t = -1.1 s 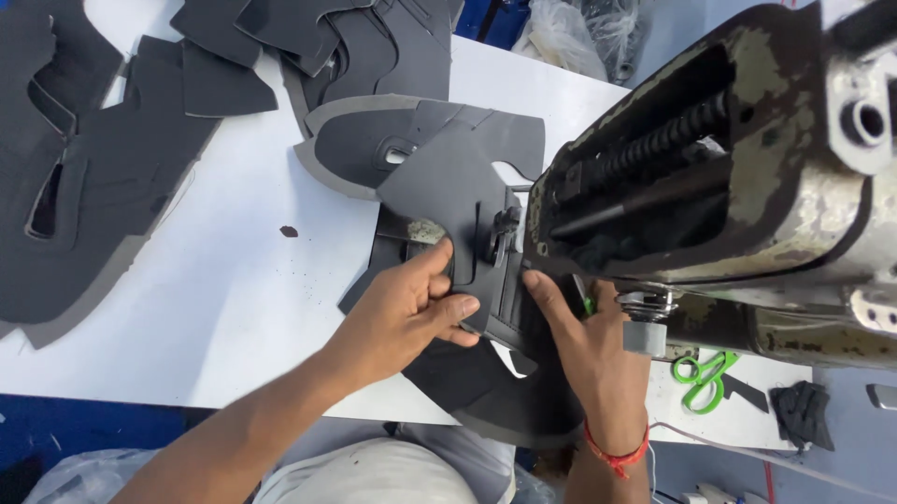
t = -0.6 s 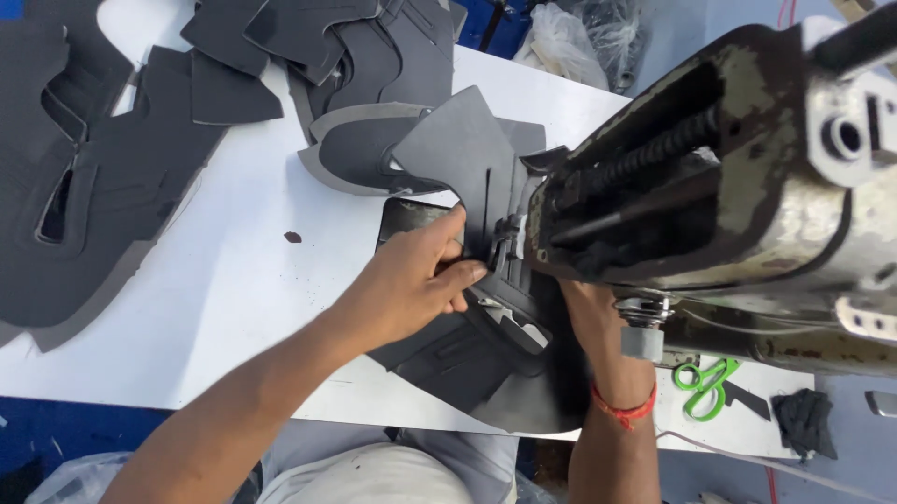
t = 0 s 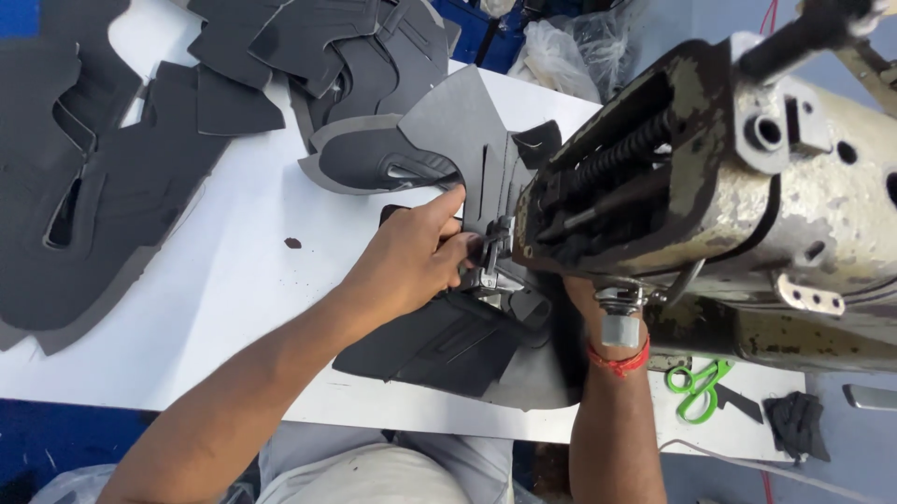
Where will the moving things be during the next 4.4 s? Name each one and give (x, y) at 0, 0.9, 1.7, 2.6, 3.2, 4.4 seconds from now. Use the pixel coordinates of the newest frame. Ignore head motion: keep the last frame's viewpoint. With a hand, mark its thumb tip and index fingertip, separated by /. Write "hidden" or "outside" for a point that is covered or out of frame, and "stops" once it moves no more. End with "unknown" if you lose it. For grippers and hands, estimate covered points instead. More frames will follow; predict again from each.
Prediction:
black shoe upper with grey edge: (474, 273) (440, 242) (431, 252) (432, 253) (418, 256) (425, 313)
black shoe upper with grey edge: (381, 154) (381, 154) (381, 154) (257, 99) (258, 131) (258, 131)
small green thread snips: hidden (504, 337) (543, 394) (460, 377) (492, 368) (564, 290)
left hand: (474, 238)/(455, 232) (394, 278)/(368, 243) (374, 323)/(370, 235) (395, 207)/(345, 138) (418, 301)/(419, 295) (465, 288)/(475, 266)
right hand: (561, 236)/(577, 206) (497, 322)/(491, 285) (534, 387)/(519, 361) (419, 360)/(447, 348) (462, 355)/(489, 333) (511, 304)/(524, 268)

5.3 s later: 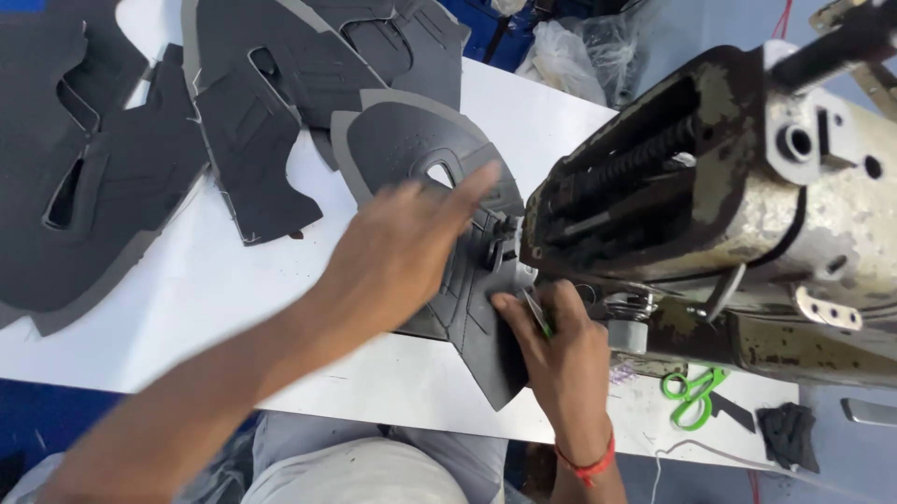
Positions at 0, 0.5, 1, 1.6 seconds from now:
black shoe upper with grey edge: (455, 224) (449, 208) (453, 178) (439, 127)
small green thread snips: (538, 314) (561, 327) (586, 287) (541, 340)
left hand: (460, 234)/(499, 171) (459, 281)/(466, 217) (467, 235)/(474, 175) (466, 208)/(459, 154)
right hand: (500, 299)/(538, 312) (516, 306)/(534, 295) (563, 282)/(549, 250) (517, 325)/(531, 317)

